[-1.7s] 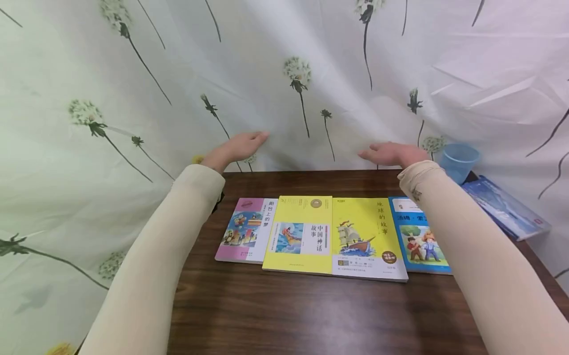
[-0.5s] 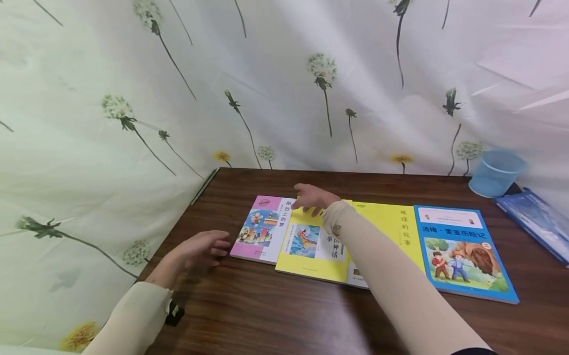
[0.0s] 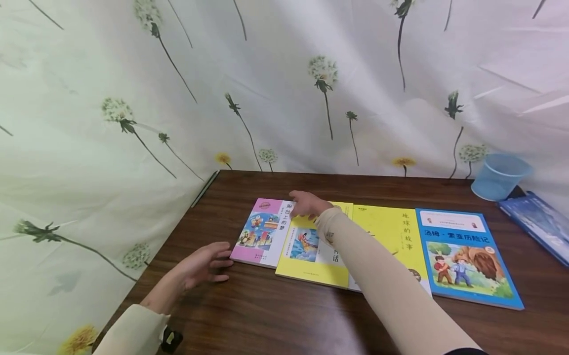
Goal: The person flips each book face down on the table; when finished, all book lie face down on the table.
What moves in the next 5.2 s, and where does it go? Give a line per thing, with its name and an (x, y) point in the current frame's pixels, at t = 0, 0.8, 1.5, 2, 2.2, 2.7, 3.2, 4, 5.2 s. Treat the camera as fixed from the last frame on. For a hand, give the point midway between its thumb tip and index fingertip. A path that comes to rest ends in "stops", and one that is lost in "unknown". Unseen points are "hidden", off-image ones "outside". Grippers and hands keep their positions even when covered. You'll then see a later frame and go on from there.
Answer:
pink book: (263, 232) (263, 232) (261, 231) (262, 230) (260, 229) (255, 224) (254, 219) (264, 224) (267, 219)
left hand: (217, 244) (213, 247) (220, 245) (228, 244) (226, 242) (219, 231) (218, 226) (238, 233) (254, 233)
right hand: (278, 205) (275, 207) (275, 207) (274, 208) (274, 207) (274, 206) (264, 197) (256, 181) (268, 175)

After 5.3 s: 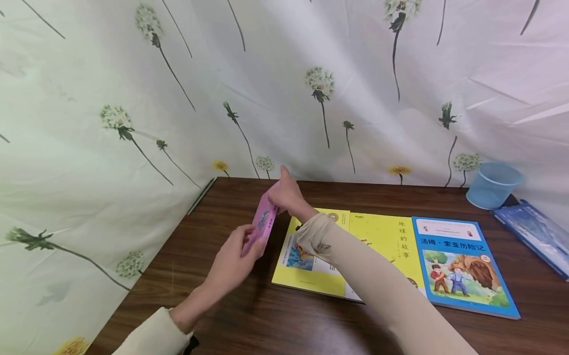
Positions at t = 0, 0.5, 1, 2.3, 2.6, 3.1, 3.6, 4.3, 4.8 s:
pink book: (261, 224) (261, 225) (257, 222) (253, 236) stops
left hand: (248, 234) (232, 245) (223, 245) (210, 246) (208, 247) (206, 247) (207, 244) stops
right hand: (267, 180) (268, 179) (266, 183) (269, 202) (268, 201) (271, 201) (270, 204) (270, 205) (273, 202)

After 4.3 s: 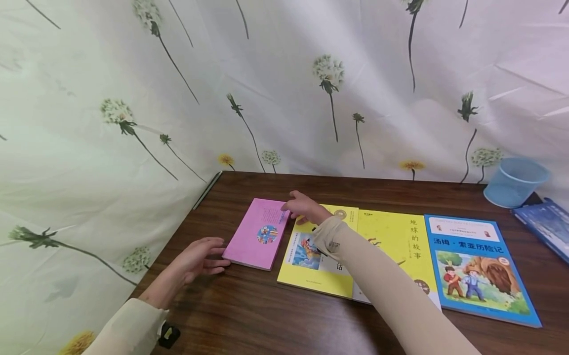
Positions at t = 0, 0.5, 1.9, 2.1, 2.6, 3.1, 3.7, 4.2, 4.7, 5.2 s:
left hand: (210, 241) (211, 239) (263, 265) (263, 266) (263, 265) (264, 260) (268, 260) stops
right hand: (275, 202) (279, 198) (336, 209) stops

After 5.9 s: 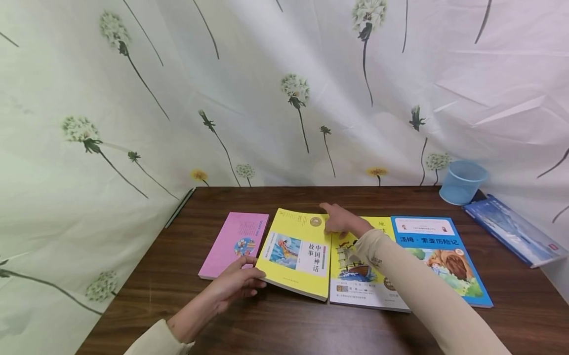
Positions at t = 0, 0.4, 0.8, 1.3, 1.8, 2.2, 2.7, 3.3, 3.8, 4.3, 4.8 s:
yellow Chinese mythology book: (295, 252) (295, 252) (293, 251) (293, 249) (293, 247) (293, 248) (293, 248) (292, 244) (287, 240) stops
left hand: (251, 268) (250, 267) (249, 264) (249, 260) (250, 256) (250, 256) (250, 255) (249, 250) (246, 243) (245, 243) (252, 243)
right hand: (310, 218) (310, 218) (310, 218) (310, 218) (309, 217) (309, 217) (309, 218) (308, 217) (304, 215) (285, 195) (272, 191)

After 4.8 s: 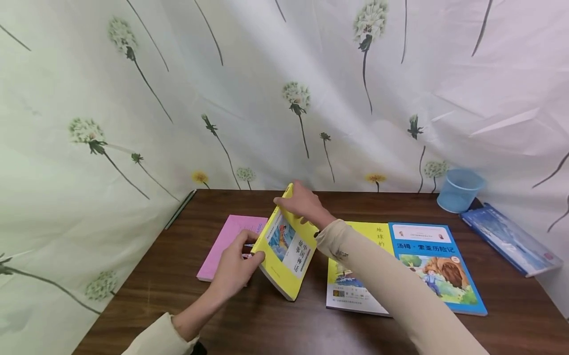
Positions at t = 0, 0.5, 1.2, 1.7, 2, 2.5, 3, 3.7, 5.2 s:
yellow Chinese mythology book: (287, 242) (291, 248) (294, 249) (295, 242) (298, 238) (298, 230) (300, 231) (298, 237) (290, 256)
left hand: (251, 246) (259, 249) (275, 251) (274, 252) (268, 257) (265, 260) (258, 258) (247, 252) (246, 264)
right hand: (272, 195) (276, 185) (281, 182) (293, 188) (296, 185) (305, 177) (312, 182) (312, 192) (306, 213)

